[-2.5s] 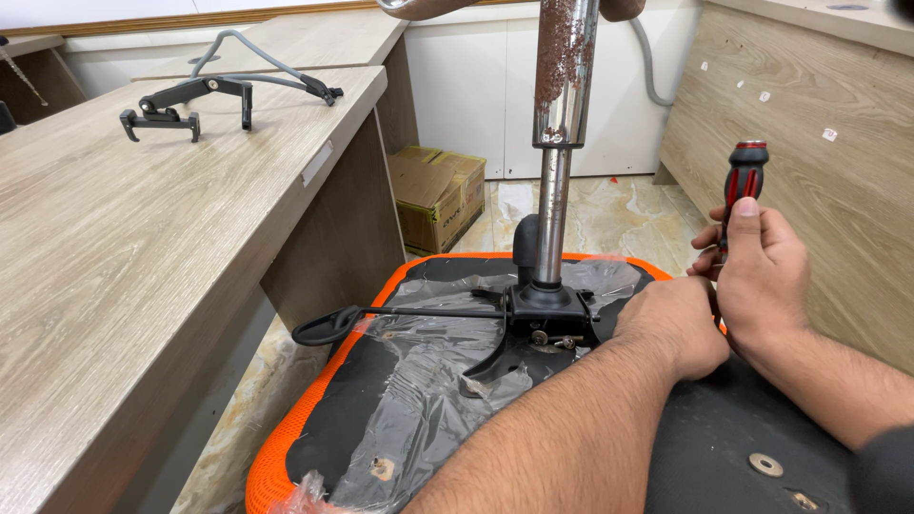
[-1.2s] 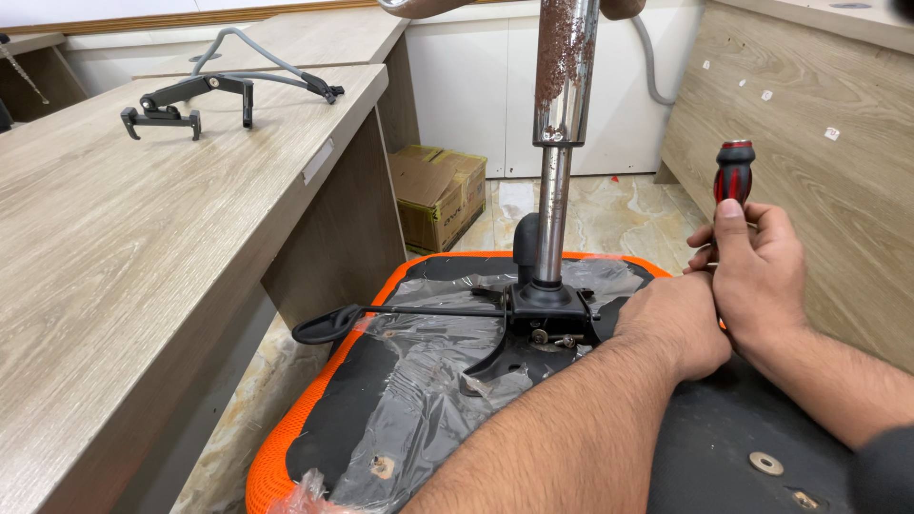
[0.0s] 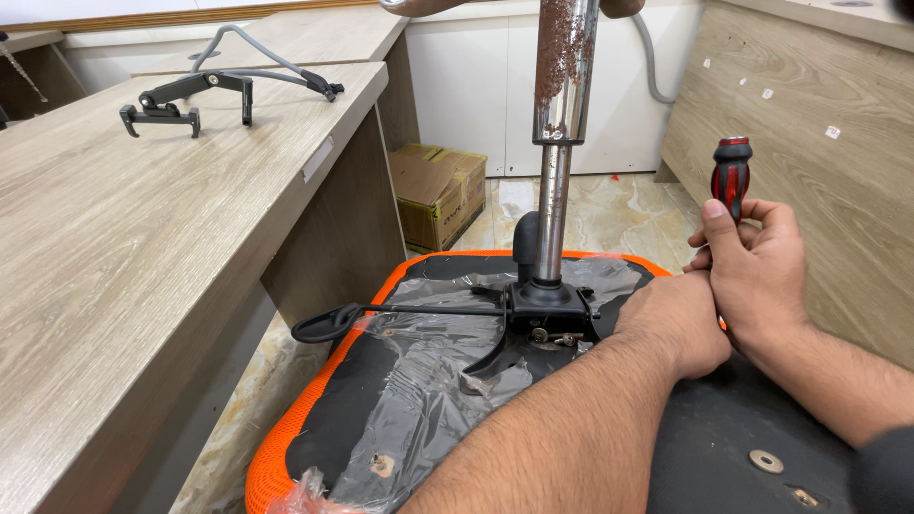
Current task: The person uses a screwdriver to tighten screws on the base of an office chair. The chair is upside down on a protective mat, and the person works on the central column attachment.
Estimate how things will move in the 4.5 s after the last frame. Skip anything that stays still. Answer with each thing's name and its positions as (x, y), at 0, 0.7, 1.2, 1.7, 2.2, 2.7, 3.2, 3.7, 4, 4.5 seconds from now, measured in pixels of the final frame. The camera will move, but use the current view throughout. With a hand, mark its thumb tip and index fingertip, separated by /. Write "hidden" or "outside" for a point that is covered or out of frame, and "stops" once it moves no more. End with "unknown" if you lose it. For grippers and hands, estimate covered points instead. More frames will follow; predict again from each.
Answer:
left hand: (720, 341)/(704, 319) (711, 327)/(702, 313) (706, 317)/(699, 302) (707, 313)/(696, 305) (711, 329)/(701, 309) (714, 335)/(702, 308) (717, 343)/(705, 317) (717, 342)/(706, 317) (715, 340)/(701, 320) (712, 326)/(697, 314)
right hand: (715, 206)/(725, 213) (723, 202)/(716, 209) (704, 214)/(718, 217) (713, 205)/(711, 214) (722, 200)/(706, 213) (738, 197)/(713, 219) (728, 198)/(721, 209) (727, 198)/(713, 212) (710, 210)/(723, 215) (732, 194)/(712, 212)

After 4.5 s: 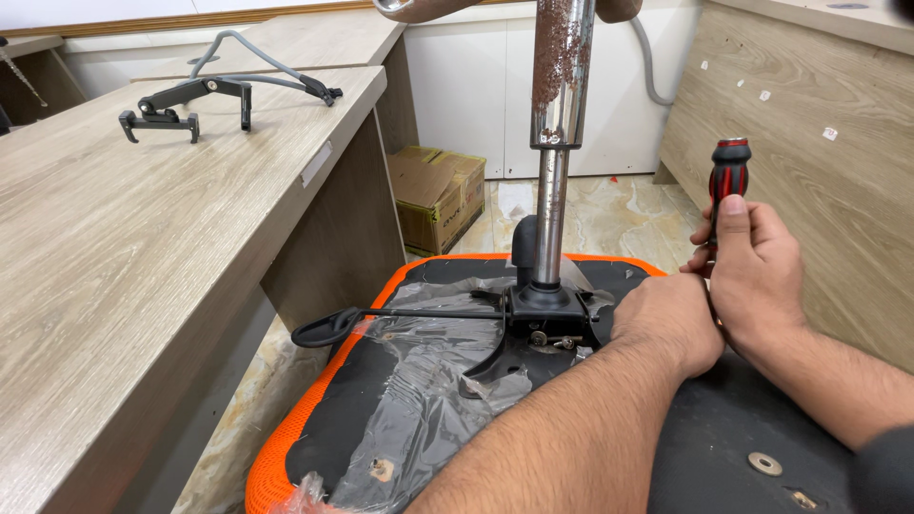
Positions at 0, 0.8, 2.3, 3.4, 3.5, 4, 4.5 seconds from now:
left hand: (711, 329)/(696, 317) (707, 341)/(707, 322) (702, 341)/(701, 317) (710, 344)/(697, 322) (710, 346)/(697, 322) (711, 341)/(699, 319) (714, 354)/(710, 319)
right hand: (729, 199)/(709, 216) (712, 206)/(724, 214) (715, 207)/(740, 207) (730, 199)/(702, 217) (711, 210)/(714, 220) (717, 208)/(716, 219) (750, 202)/(714, 224)

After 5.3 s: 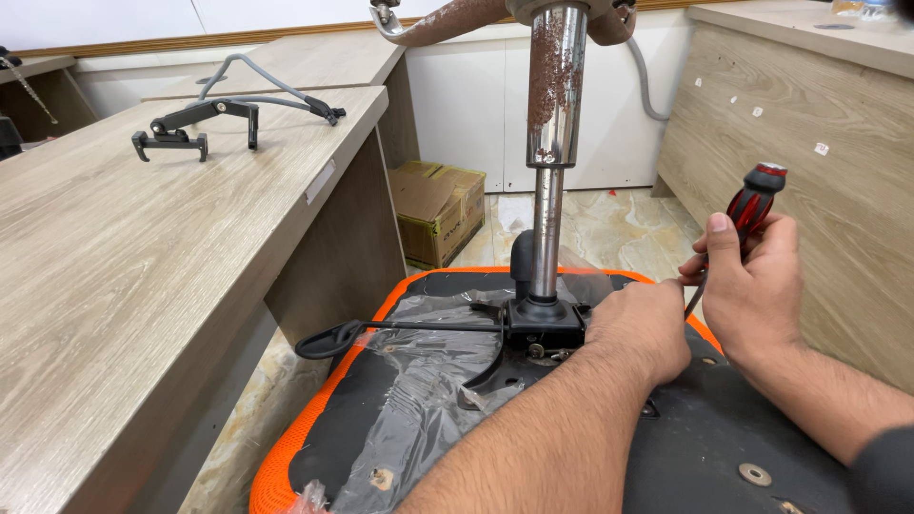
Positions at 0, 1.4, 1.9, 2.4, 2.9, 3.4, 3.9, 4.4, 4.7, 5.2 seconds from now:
red and black screwdriver: (740, 226) (735, 245) (725, 265) (703, 258) (704, 259) (709, 259) (705, 265) (715, 260) (725, 260) (697, 269)
left hand: (668, 346)/(664, 310) (675, 360)/(680, 337) (638, 305)/(633, 284) (609, 336)/(607, 314) (601, 335)/(601, 310) (610, 311)/(610, 298) (618, 309)/(613, 291) (623, 313)/(620, 297) (629, 327)/(633, 308) (635, 329)/(622, 307)
right hand: (717, 219)/(732, 224) (750, 207)/(751, 213) (771, 207)/(741, 228) (741, 208)/(733, 231) (742, 217)/(734, 233) (720, 209)/(717, 217) (728, 212)/(705, 220) (744, 203)/(713, 221) (775, 193)/(723, 224) (714, 212)/(710, 228)

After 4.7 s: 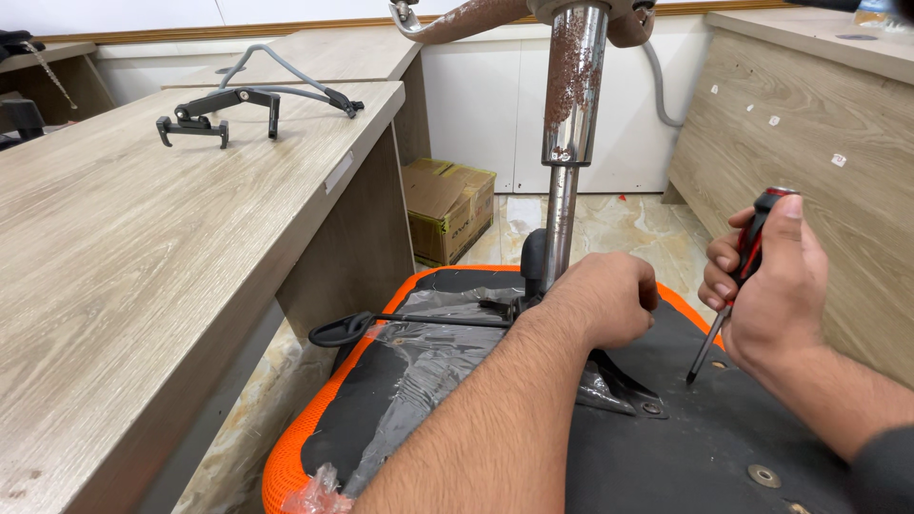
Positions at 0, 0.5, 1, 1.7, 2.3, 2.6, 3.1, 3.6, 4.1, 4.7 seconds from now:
red and black screwdriver: (745, 263) (715, 272) (714, 270) (742, 270) (714, 263) (726, 252) (731, 240) (741, 241) (771, 253) (724, 273)
left hand: (644, 327)/(649, 308) (651, 330)/(638, 307) (661, 338)/(642, 311) (675, 316)/(647, 287) (603, 267)/(592, 255) (588, 296)/(583, 282) (576, 267)/(572, 255) (620, 285)/(613, 268) (642, 300)/(636, 284) (679, 350)/(675, 322)
right hand: (800, 197)/(745, 227) (735, 215)/(730, 231) (726, 214)/(727, 218) (804, 195)/(770, 224) (778, 206)/(743, 239) (824, 202)/(778, 224) (817, 199)/(784, 222) (827, 197)/(796, 222) (844, 183)/(814, 207) (741, 209)/(738, 226)

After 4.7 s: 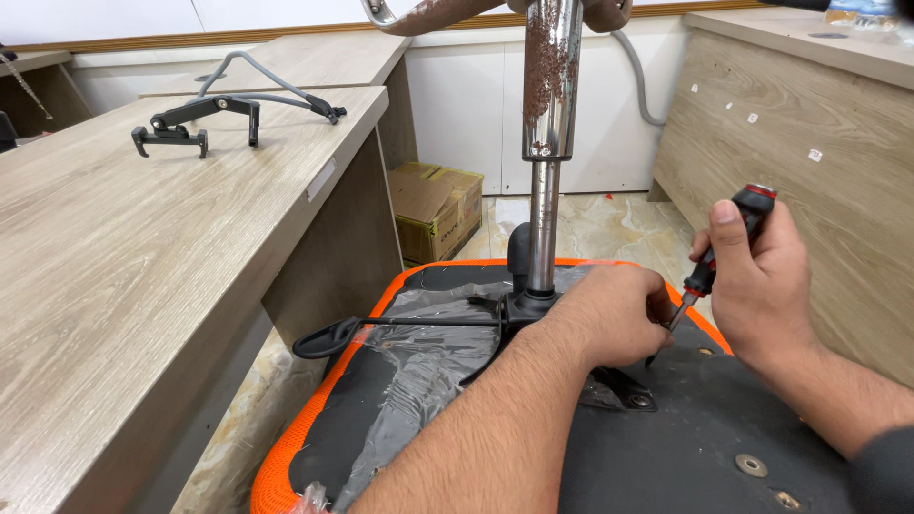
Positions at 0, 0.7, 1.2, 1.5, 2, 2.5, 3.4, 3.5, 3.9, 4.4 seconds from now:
red and black screwdriver: (707, 268) (739, 260) (715, 267) (702, 268) (717, 266) (708, 269) (753, 252) stops
left hand: (665, 346)/(661, 318) (662, 365)/(656, 339) (656, 377)/(656, 344) (656, 377)/(656, 346) (657, 376)/(658, 340) (663, 378)/(666, 347) (677, 376)/(676, 346) (680, 376)/(671, 342) (674, 378)/(667, 344) (668, 380)/(666, 344)
right hand: (722, 205)/(720, 221) (774, 192)/(775, 217) (737, 207)/(739, 223) (705, 216)/(711, 228) (741, 205)/(748, 213) (720, 213)/(724, 221) (808, 190)/(789, 193) (831, 190)/(809, 189) (824, 188)/(802, 192) (819, 190)/(800, 194)

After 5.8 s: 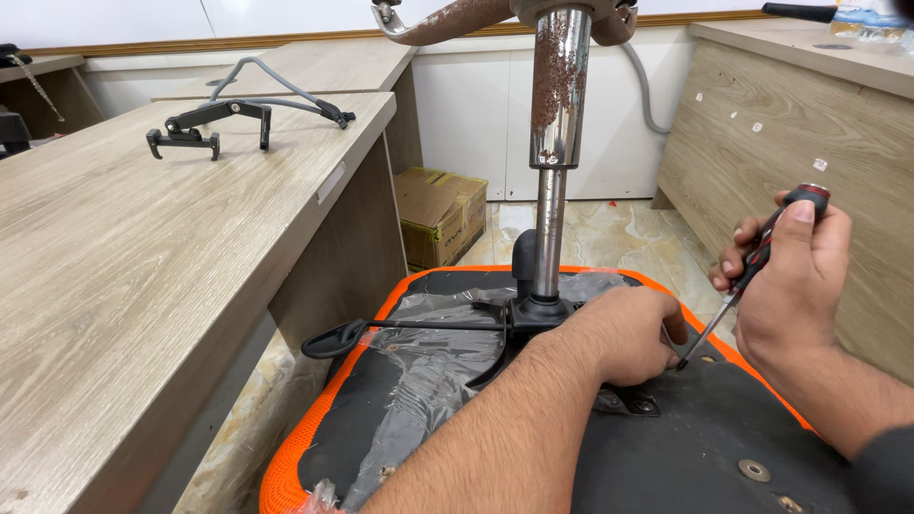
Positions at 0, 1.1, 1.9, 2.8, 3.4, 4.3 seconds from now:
red and black screwdriver: (753, 264) (753, 267) (734, 260) (732, 262) (720, 280) (731, 277)
left hand: (671, 366)/(679, 341) (656, 369)/(669, 337) (650, 365)/(660, 329) (633, 337)/(646, 311) (590, 315)/(606, 304) (746, 410)/(725, 377)
right hand: (800, 202)/(784, 202) (788, 193)/(806, 212) (769, 197)/(762, 207) (766, 205)/(771, 223) (732, 215)/(726, 238) (746, 219)/(699, 244)

